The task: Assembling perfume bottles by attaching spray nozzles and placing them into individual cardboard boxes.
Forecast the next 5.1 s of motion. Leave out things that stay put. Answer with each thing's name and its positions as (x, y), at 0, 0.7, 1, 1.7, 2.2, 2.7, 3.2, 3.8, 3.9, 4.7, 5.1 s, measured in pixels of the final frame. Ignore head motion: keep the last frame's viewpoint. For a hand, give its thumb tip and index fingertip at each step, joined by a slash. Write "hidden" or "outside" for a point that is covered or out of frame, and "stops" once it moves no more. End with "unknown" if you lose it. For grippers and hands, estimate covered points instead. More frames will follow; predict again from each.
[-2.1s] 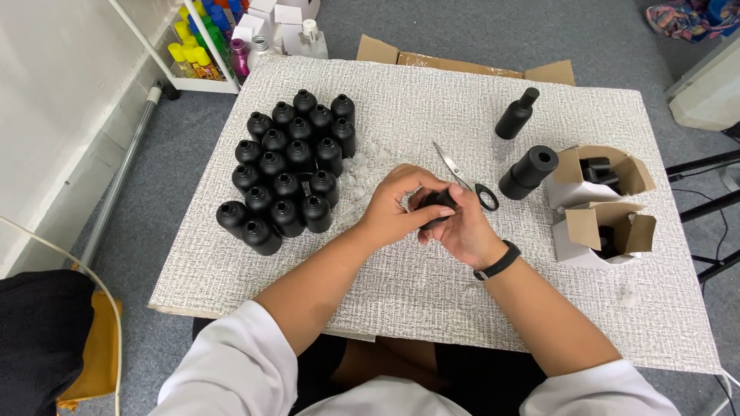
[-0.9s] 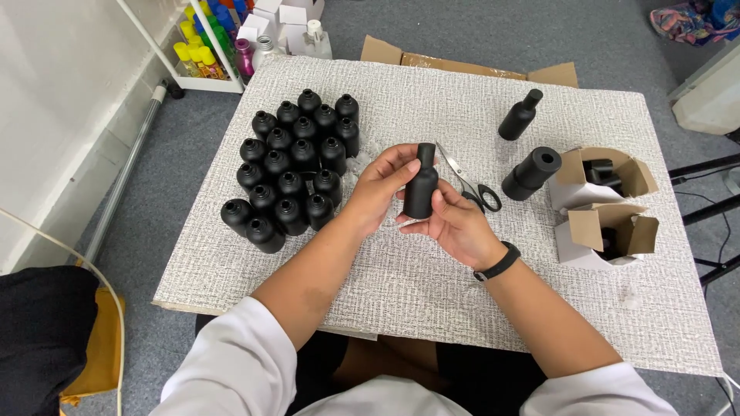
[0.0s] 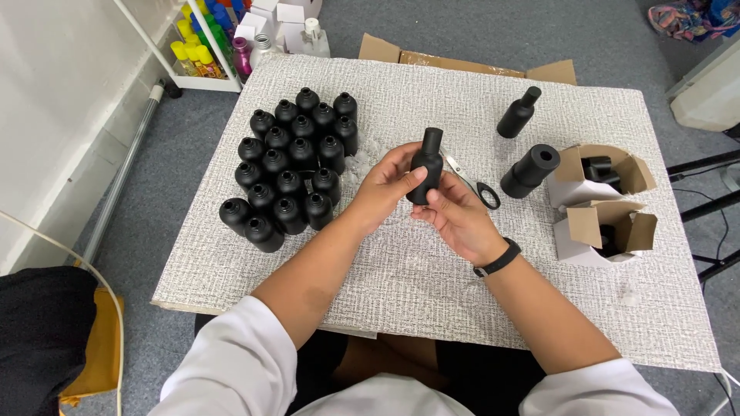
black bottle with cap: (425, 169) (425, 168) (425, 167) (421, 168) (424, 166) (425, 164) (426, 167) (439, 181) (441, 181) (433, 168) (435, 158)
left hand: (424, 170)/(425, 142) (422, 168)/(423, 147) (425, 169)/(425, 142) (427, 179)/(418, 146) (432, 175)/(421, 146) (422, 162)/(421, 146) (433, 174)/(427, 140) (438, 192)/(445, 171) (439, 194)/(445, 173) (435, 182)/(422, 153) (428, 170)/(420, 135)
right hand: (432, 191)/(424, 178) (432, 190)/(426, 175) (437, 185)/(424, 174) (430, 193)/(426, 169) (430, 191)/(423, 173) (438, 185)/(424, 170) (432, 188)/(425, 164) (476, 170)/(434, 152) (470, 173)/(440, 151) (466, 164)/(457, 164) (465, 163)/(462, 151)

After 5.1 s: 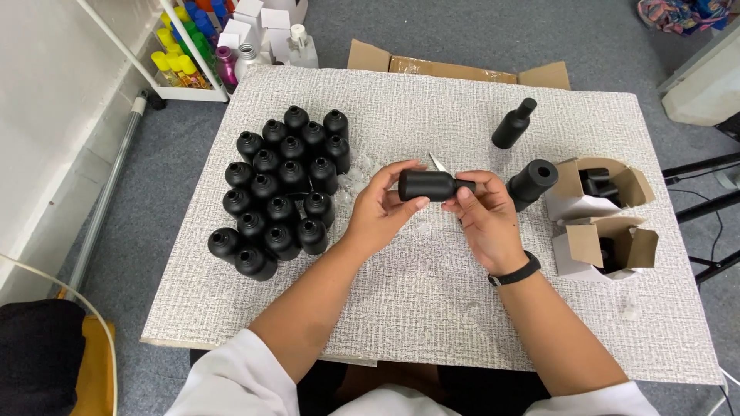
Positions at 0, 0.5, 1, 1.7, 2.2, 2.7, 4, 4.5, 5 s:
black bottle with cap: (431, 186) (430, 192) (423, 194) (418, 184) (436, 155) (486, 132) stops
left hand: (425, 200)/(415, 164) (424, 208)/(424, 188) (425, 209)/(425, 180) (427, 205)/(414, 167) (444, 179)/(430, 144) (489, 149)/(483, 120) (491, 137)/(482, 115) (429, 149)/(430, 131) (382, 260)/(391, 259)
right hand: (463, 189)/(459, 175) (466, 182)/(459, 171) (458, 185)/(454, 173) (430, 204)/(438, 176) (428, 228)/(422, 203) (435, 237)/(430, 216) (436, 231)/(434, 219) (426, 259)/(422, 234) (437, 234)/(429, 232)

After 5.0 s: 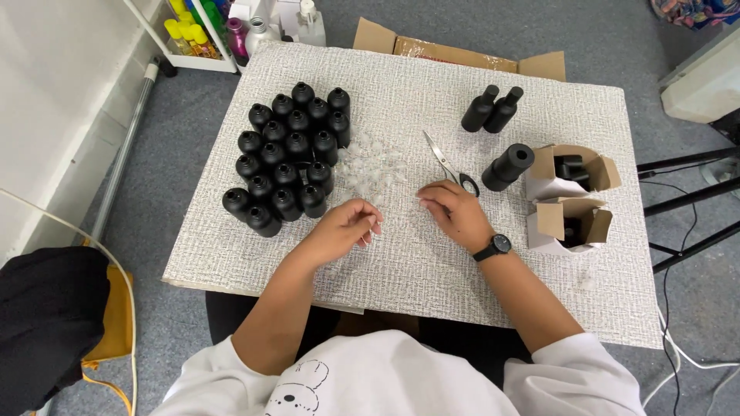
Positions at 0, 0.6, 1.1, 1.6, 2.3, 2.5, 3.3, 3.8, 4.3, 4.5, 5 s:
black-handled scissors: (449, 169) (445, 167) (447, 174) (439, 165) (428, 168) (425, 167) (420, 177) stops
clear spray nozzle: hidden (406, 146) (403, 150) (395, 150) (406, 164) (404, 161) (404, 154) (403, 153) (408, 157) stops
left hand: (372, 219)/(380, 219) (402, 140)/(416, 139) (399, 146)/(409, 145) (391, 142)/(396, 147) (404, 155)/(409, 152) (400, 151)/(405, 148) (403, 153)/(407, 144) (401, 151)/(402, 143) (407, 157)/(408, 150) stops
right hand: (422, 201)/(416, 198) (428, 185)/(435, 177) (453, 192)/(467, 189) (414, 194)/(415, 183) (407, 188)/(412, 184) (407, 186)/(407, 179) (411, 186)/(405, 194) (406, 193)/(406, 203) stops

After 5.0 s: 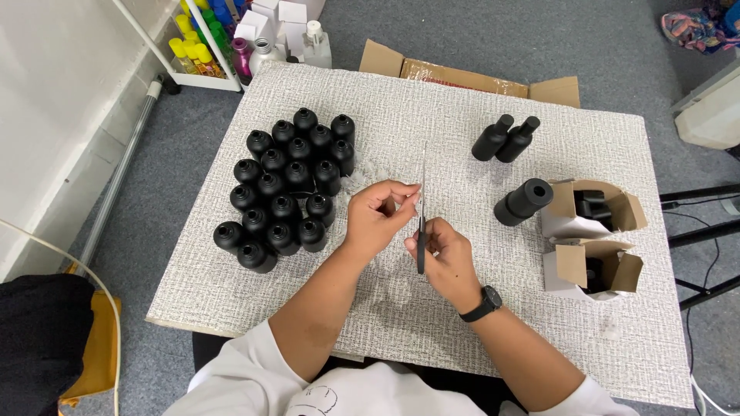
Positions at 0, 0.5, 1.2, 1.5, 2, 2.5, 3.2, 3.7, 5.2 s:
black-handled scissors: (422, 215) (423, 215) (423, 215) (424, 217) (424, 217) (424, 213) (455, 186) (462, 195) (461, 197)
clear spray nozzle: (419, 200) (420, 199) (420, 197) (420, 197) (421, 199) (422, 198) (393, 174) (396, 177) hidden
left hand: (418, 201)/(418, 190) (418, 201)/(420, 188) (418, 200)/(420, 190) (416, 199)/(420, 189) (419, 202)/(423, 190) (421, 200)/(425, 190) (389, 173)/(393, 159) (391, 177)/(398, 163) (382, 179)/(375, 163)
right hand: (408, 237)/(416, 241) (409, 237)/(416, 241) (411, 237)/(421, 244) (409, 236)/(418, 250) (408, 233)/(415, 254) (410, 230)/(411, 253) (446, 210)/(451, 214) (474, 215)/(479, 209) (430, 217)/(432, 213)

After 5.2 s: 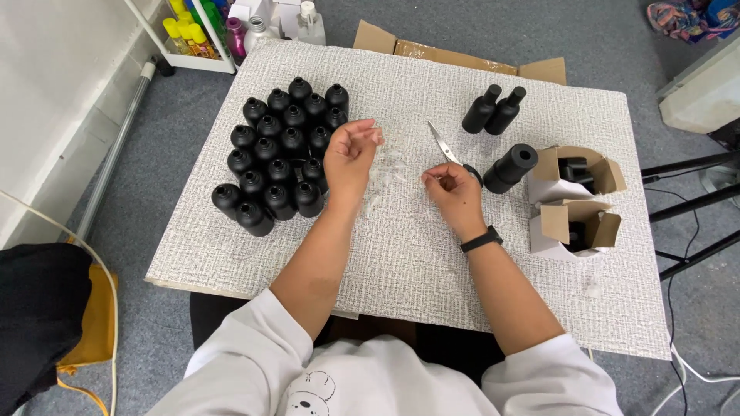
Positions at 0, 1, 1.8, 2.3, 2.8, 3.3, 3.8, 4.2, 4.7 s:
black bottle without cap: (308, 199) (308, 198) (380, 136) (380, 153) (380, 158) (390, 169) (395, 175) stops
clear spray nozzle: hidden (436, 180) (465, 158) (472, 151) (472, 159) (461, 160) (451, 168) (448, 169) (437, 179)
left hand: (377, 137)/(370, 121) (313, 217)/(296, 190) (393, 132)/(381, 116) (398, 157)/(383, 136) (396, 160)/(384, 141) (408, 173)/(400, 155) (412, 176)/(406, 160) (410, 175)/(405, 161) (416, 181)/(410, 165)
right hand: (423, 178)/(425, 174) (428, 181)/(425, 170) (458, 159)/(464, 149) (482, 149)/(489, 140) (479, 157)/(482, 148) (462, 164)/(466, 151) (448, 169)/(451, 162) (445, 171)/(447, 166) (438, 178)/(442, 173)

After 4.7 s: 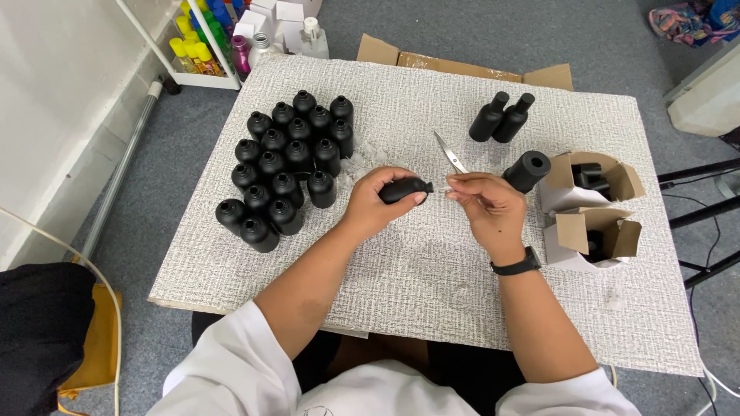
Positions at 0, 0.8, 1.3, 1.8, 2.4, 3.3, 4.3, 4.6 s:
black bottle without cap: (404, 191) (408, 196) (408, 198) (410, 198) (413, 199) (420, 203) (412, 204) (413, 206)
clear spray nozzle: (446, 191) (438, 191) (435, 195) (441, 191) (443, 191) (444, 185) (411, 175) (413, 177)
left hand: (425, 194)/(418, 177) (422, 195)/(421, 186) (422, 199)/(419, 190) (423, 196)/(422, 189) (426, 196)/(425, 189) (421, 187)/(426, 187) (408, 172)/(410, 163) (409, 175)/(409, 165)
right hand: (447, 190)/(451, 184) (437, 193)/(438, 188) (436, 196)/(433, 196) (441, 193)/(442, 182) (435, 196)/(441, 172) (431, 206)/(443, 181) (402, 222)/(414, 181) (400, 221)/(414, 181)

